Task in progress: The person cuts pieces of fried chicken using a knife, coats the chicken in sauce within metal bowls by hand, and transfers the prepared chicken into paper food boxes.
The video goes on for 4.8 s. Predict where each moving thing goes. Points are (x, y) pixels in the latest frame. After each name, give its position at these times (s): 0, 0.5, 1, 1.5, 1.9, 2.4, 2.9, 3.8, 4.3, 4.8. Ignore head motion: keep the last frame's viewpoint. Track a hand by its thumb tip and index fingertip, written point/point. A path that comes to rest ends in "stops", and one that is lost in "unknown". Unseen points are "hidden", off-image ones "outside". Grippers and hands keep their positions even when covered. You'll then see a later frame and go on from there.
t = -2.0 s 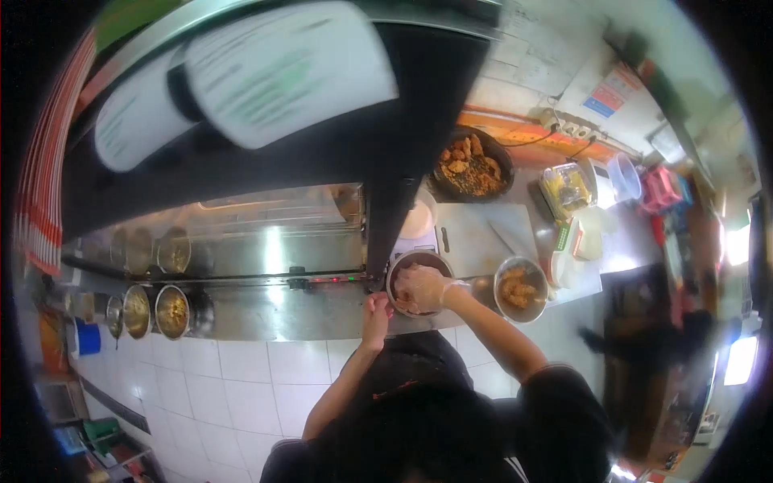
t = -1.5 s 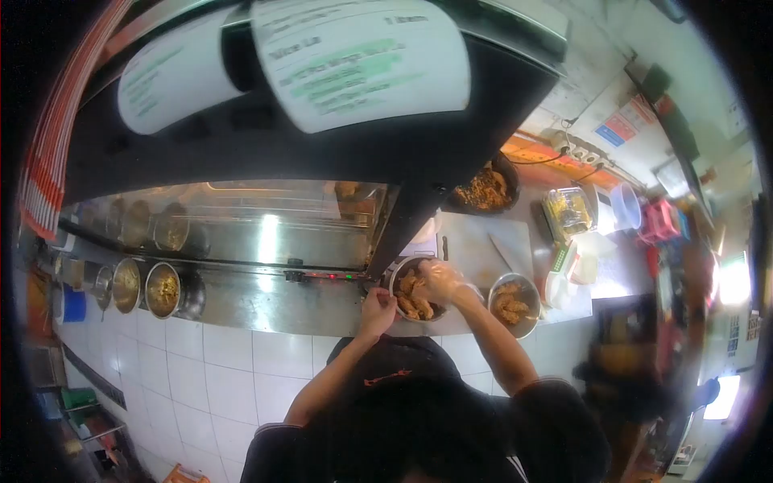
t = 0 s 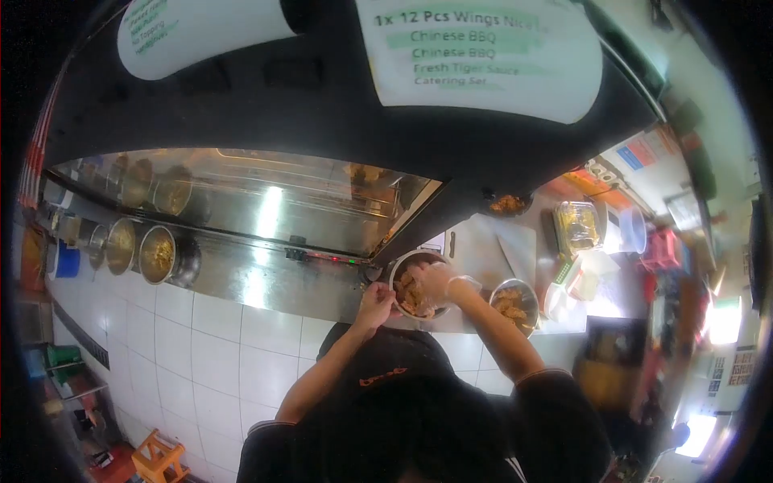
right hand: (423, 309)/(417, 269) (422, 308)/(412, 279) (429, 314)/(420, 288) (428, 302)/(423, 281) (413, 311)/(410, 278) (417, 298)/(416, 275) (412, 304)/(418, 272) (413, 305)/(416, 277) (419, 296)/(428, 275) (419, 304)/(417, 287)

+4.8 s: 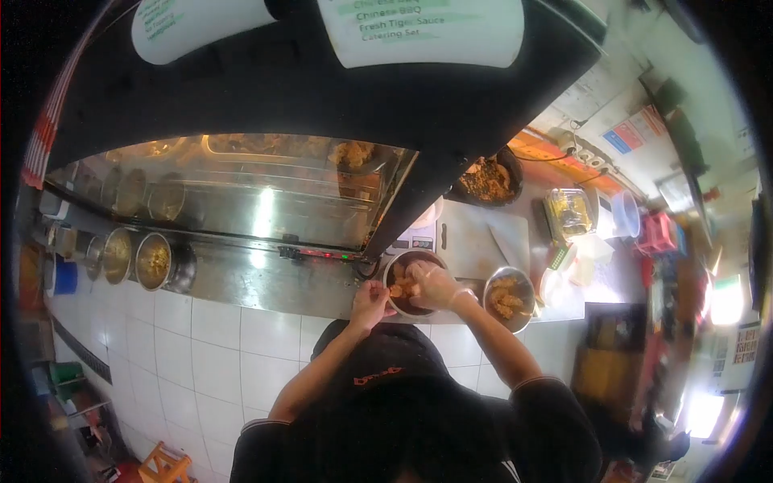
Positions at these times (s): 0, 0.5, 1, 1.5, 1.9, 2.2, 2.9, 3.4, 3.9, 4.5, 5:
bunch of sauce-coated fried chicken pieces: (407, 283) (408, 274) (406, 273) (404, 280) (404, 277) (404, 275) (401, 279) (406, 271) (399, 266) (401, 274) (403, 276)
right hand: (414, 294)/(410, 277) (420, 280)/(417, 258) (404, 273)/(417, 258) (389, 277)/(410, 261) (411, 270)/(420, 249) (407, 273)/(407, 252) (404, 285)/(403, 259) (414, 278)/(422, 246) (390, 281)/(410, 253) (411, 276)/(415, 261) (396, 290)/(402, 272)

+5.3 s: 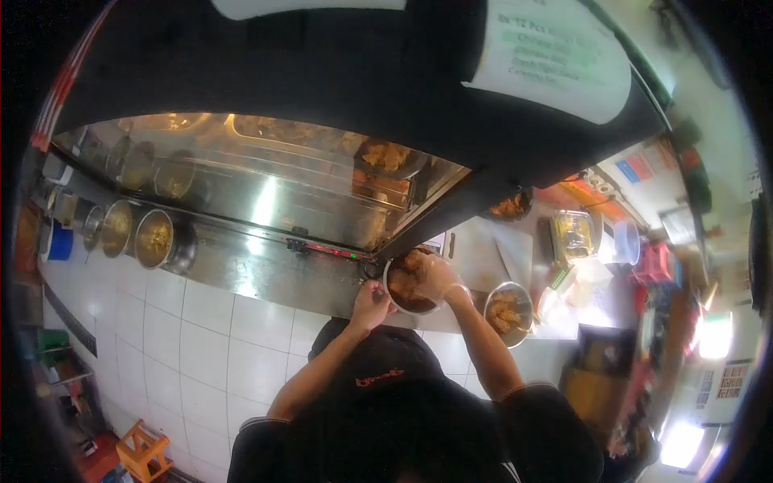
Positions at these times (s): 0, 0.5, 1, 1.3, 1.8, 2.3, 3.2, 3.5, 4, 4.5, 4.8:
right hand: (412, 283)/(411, 269) (425, 279)/(424, 265) (405, 299)/(407, 278) (415, 293)/(414, 267) (406, 287)/(414, 266) (412, 292)/(406, 273) (406, 295)/(403, 275) (413, 299)/(411, 292) (409, 301)/(410, 278) (414, 293)/(407, 270) (415, 288)/(411, 269)

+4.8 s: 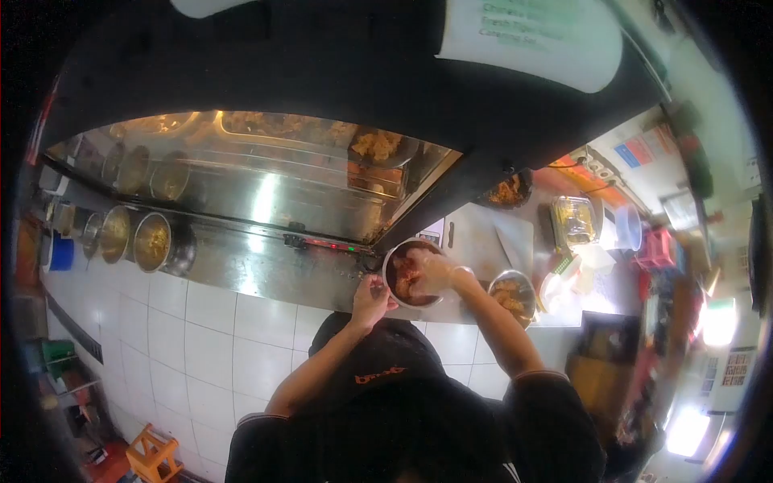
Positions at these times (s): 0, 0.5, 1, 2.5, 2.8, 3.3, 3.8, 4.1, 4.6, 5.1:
right hand: (414, 279)/(410, 260) (408, 283)/(408, 252) (409, 294)/(403, 271) (418, 272)/(413, 268) (414, 270)/(411, 253) (402, 277)/(408, 248) (409, 279)/(409, 260) (409, 273)/(413, 254) (412, 275)/(412, 256) (406, 273)/(403, 261)

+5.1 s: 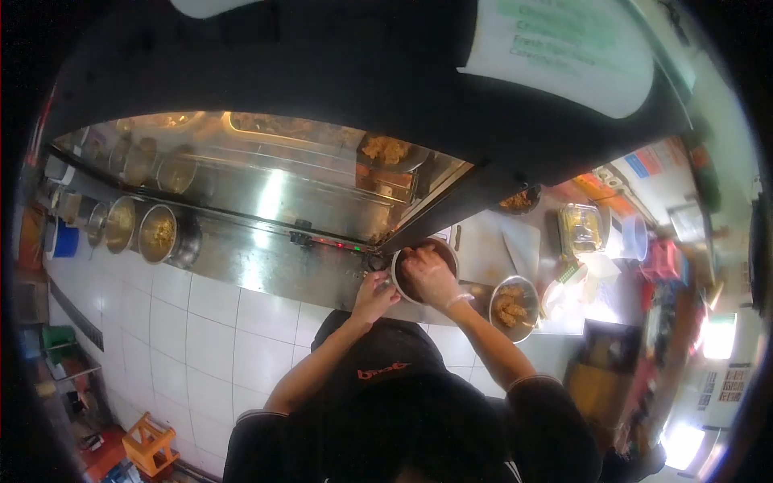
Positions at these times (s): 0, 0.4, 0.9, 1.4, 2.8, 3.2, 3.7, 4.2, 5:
bunch of sauce-coated fried chicken pieces: (415, 268) (423, 275) (423, 285) (422, 279) (429, 279) (430, 291) (425, 274) (427, 279) (429, 286)
left hand: (394, 286)/(388, 275) (403, 289)/(401, 290) (399, 284)/(397, 284) (401, 285)/(399, 288) (402, 289)/(402, 287) (395, 284)/(391, 278) (401, 287)/(398, 286) stops
right hand: (412, 276)/(409, 263) (421, 266)/(422, 253) (418, 288)/(409, 270) (426, 274)/(421, 261) (420, 294)/(413, 284) (422, 280)/(421, 271) (430, 293)/(426, 269) (434, 286)/(423, 260) (433, 273)/(430, 260)

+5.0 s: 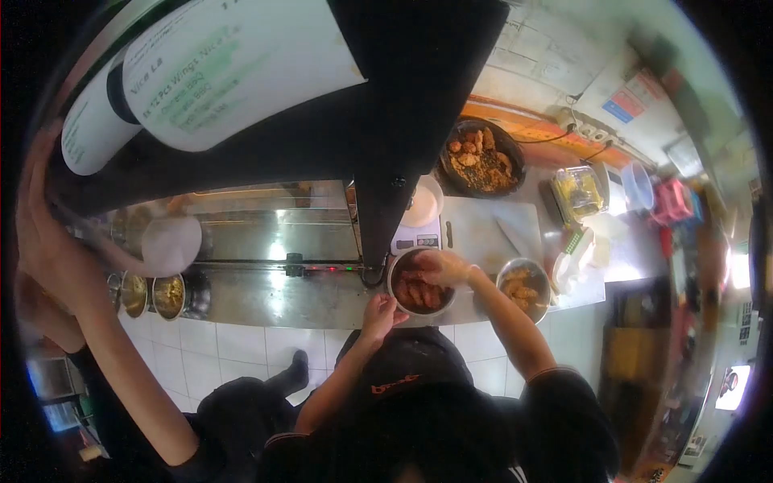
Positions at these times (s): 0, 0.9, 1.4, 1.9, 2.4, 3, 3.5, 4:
right hand: (419, 277)/(416, 265) (408, 287)/(414, 265) (419, 300)/(414, 279) (411, 285)/(409, 273) (415, 286)/(417, 253) (410, 298)/(411, 262) (408, 295)/(429, 268) (418, 296)/(422, 286)

